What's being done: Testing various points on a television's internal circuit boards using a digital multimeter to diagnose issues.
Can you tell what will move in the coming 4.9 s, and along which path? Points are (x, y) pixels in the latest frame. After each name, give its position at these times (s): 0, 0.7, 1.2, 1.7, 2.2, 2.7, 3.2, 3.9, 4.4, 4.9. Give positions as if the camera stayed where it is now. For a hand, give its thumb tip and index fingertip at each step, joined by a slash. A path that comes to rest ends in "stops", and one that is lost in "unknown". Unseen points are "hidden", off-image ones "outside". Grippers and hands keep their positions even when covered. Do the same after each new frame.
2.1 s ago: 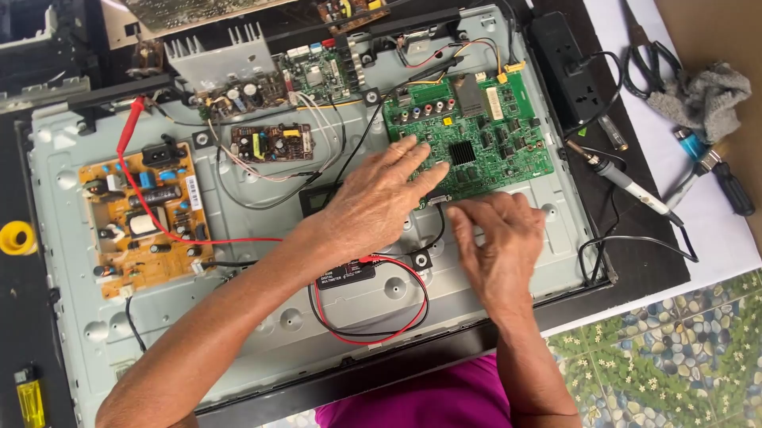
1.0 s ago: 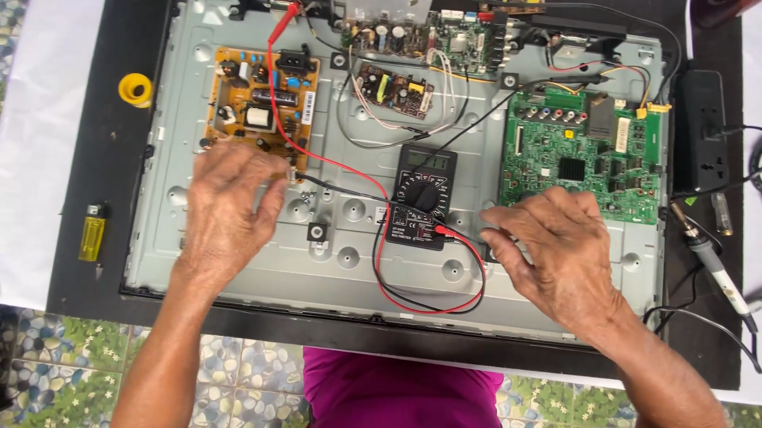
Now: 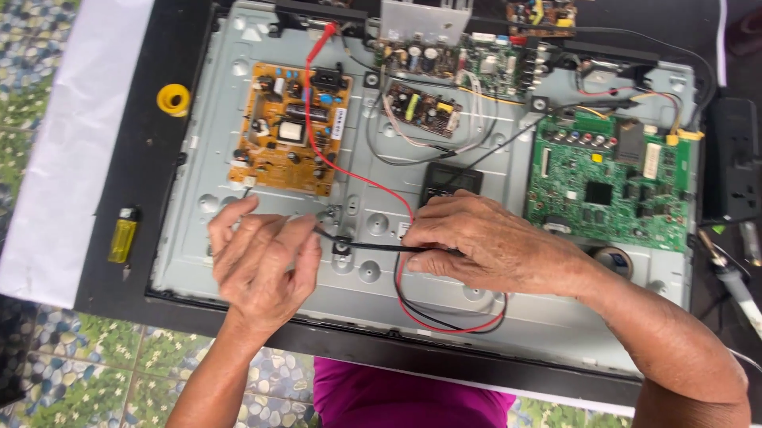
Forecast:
black cable with white connectors: (405, 248) (493, 194) (420, 187) (407, 212) (404, 232) (413, 257) (459, 289) (476, 330) (476, 328) (471, 323)
left hand: (312, 223)/(311, 224) (410, 251)/(421, 245) (299, 202)/(284, 168) (325, 193)/(326, 178) (326, 270)/(322, 249) (340, 321)/(334, 300) (369, 343)/(373, 328) (363, 343)/(364, 326) (358, 331)/(364, 318) (361, 316)/(371, 298)
right hand: (409, 271)/(419, 263) (510, 217)/(501, 202) (442, 190)/(441, 189) (420, 212)/(424, 217) (440, 183)/(429, 176) (483, 261)/(480, 233) (523, 271)/(529, 271) (489, 219)/(422, 209) (463, 222)/(403, 224) (482, 211)/(411, 206)

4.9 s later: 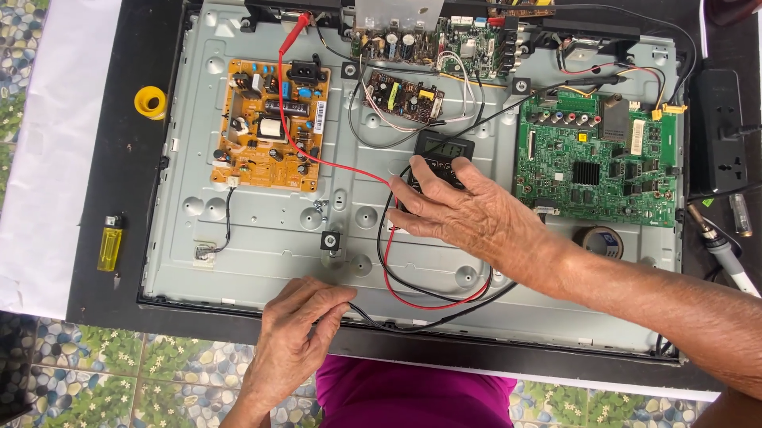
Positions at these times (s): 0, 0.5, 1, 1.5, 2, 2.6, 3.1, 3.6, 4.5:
black cable with white connectors: (458, 314) (499, 289) (433, 292) (401, 234) (540, 247) (439, 257) (444, 269) (447, 268) (467, 246)
left hand: (346, 313)/(354, 295) (345, 322)/(356, 306) (351, 235)/(360, 225) (345, 193)/(351, 179) (341, 184)/(343, 170) (352, 213)/(349, 211) (405, 264)/(418, 244) (396, 262)/(410, 235) (373, 239)/(391, 227)
right hand: (462, 201)/(390, 200) (408, 290)/(396, 277) (467, 298)/(446, 268) (427, 264)/(435, 260) (359, 188)/(358, 179) (361, 191)/(349, 181) (360, 218)/(349, 211) (538, 250)/(537, 250) (547, 257)/(536, 243)

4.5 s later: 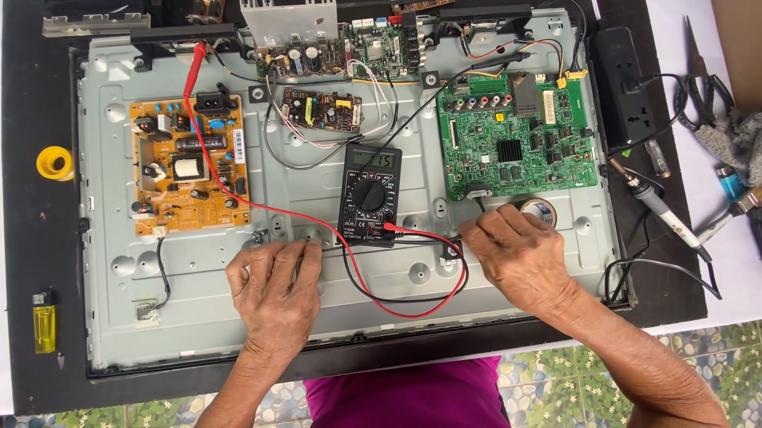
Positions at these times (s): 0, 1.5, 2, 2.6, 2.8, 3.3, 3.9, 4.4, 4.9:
black cable with white connectors: (399, 241) (248, 251) (247, 202) (466, 221) (247, 195) (257, 185) (254, 174) stops
left hand: (302, 254)/(317, 239) (211, 251)/(205, 227) (218, 227)/(215, 209) (209, 211)/(210, 196) (211, 204)/(198, 179) (222, 203)/(213, 176) (225, 203)/(218, 178) stops
right hand: (479, 234)/(465, 223) (287, 241)/(270, 241) (267, 216)/(237, 209) (262, 225)/(248, 217) (264, 206)/(258, 212) (269, 183)/(267, 185) (259, 177)/(247, 168) stops

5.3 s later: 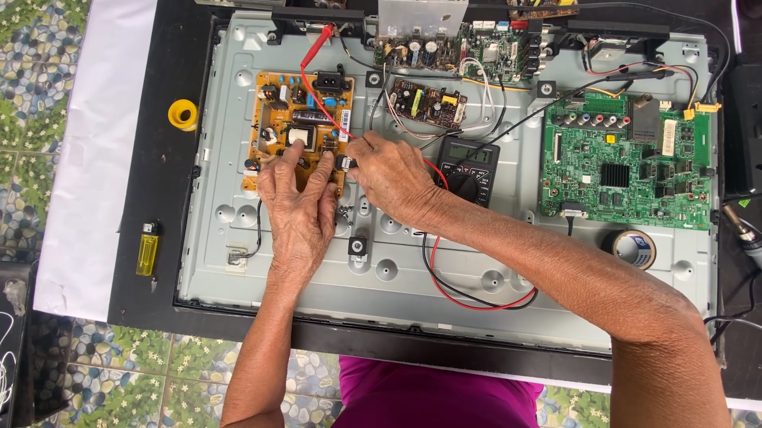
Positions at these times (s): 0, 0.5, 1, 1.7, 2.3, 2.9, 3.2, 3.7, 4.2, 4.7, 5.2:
black digital multimeter: (466, 183) (466, 183) (466, 183) (466, 183) (466, 183) (475, 189) (471, 186) (473, 187) (474, 185) (485, 183) (485, 183)
black cable with white connectors: (354, 163) (356, 160) (354, 160) (473, 221) stops
black multimeter probe: (625, 77) (625, 77) (625, 77) (625, 77) (625, 77) (625, 77) (625, 77) (625, 77) (625, 77) (618, 72) (633, 58)
left hand: (329, 180)/(333, 155) (328, 182)/(332, 155) (329, 182)/(333, 153) (333, 188)/(331, 155) (343, 198)/(347, 178) (456, 238)/(454, 195) (456, 237)/(452, 198) (456, 237)/(454, 191) (454, 237)/(449, 198) (389, 217)/(387, 191) (317, 170)/(323, 155)
right hand: (357, 168)/(358, 157) (352, 162)/(352, 155) (352, 162)/(351, 155) (434, 180)/(426, 161) (623, 332)/(632, 317) (478, 231)/(489, 181) (483, 235)/(485, 188) (519, 219)/(517, 201) (526, 188)/(533, 171) (620, 84)/(601, 66) (613, 66)/(609, 54)

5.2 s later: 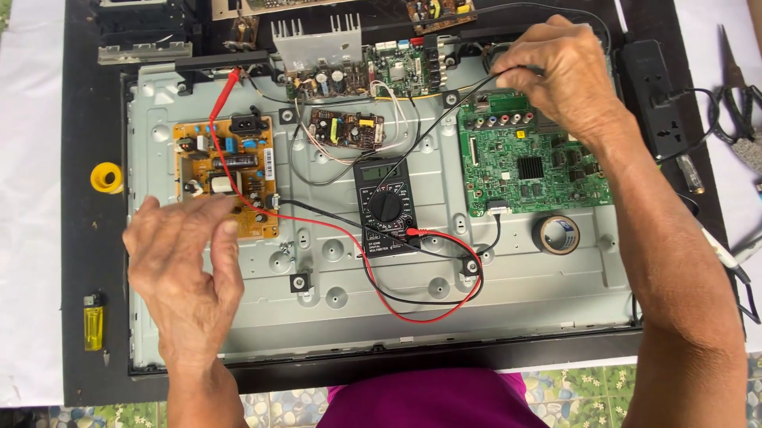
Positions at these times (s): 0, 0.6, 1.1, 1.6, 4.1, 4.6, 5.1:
black multimeter probe: (524, 67) (520, 78) (485, 94) (605, 147) (573, 131) (596, 138) (591, 154)
left hand: (232, 219)/(236, 202) (381, 200)/(410, 151) (485, 260)/(495, 246) (372, 356)/(379, 329) unknown
right hand: (505, 78)/(498, 68) (461, 101)/(441, 111) (512, 149)/(505, 88) (627, 197)/(629, 157) (565, 124)/(568, 111) (553, 146)/(607, 133) (565, 131)/(567, 122)

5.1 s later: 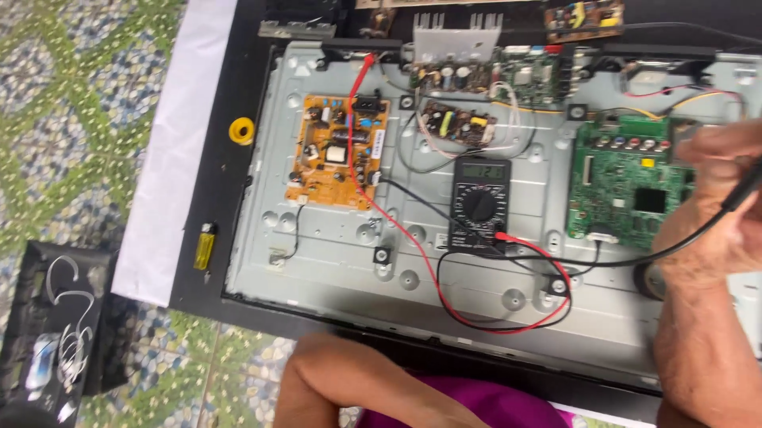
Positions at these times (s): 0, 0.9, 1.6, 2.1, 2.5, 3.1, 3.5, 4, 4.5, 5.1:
red multimeter probe: (361, 76) (344, 70) (331, 99) (373, 65) (398, 78) (389, 73) (401, 73) (404, 57) (418, 69) (411, 67)
black multimeter probe: (748, 184) outside outside outside outside (674, 87) (578, 100) (533, 85) (531, 93) (531, 91)
right hand: (716, 151)/(722, 141) outside outside outside outside (675, 109)/(680, 88) (574, 103)/(567, 82) (532, 85)/(525, 77) (526, 93)/(520, 83) (527, 93)/(523, 83)

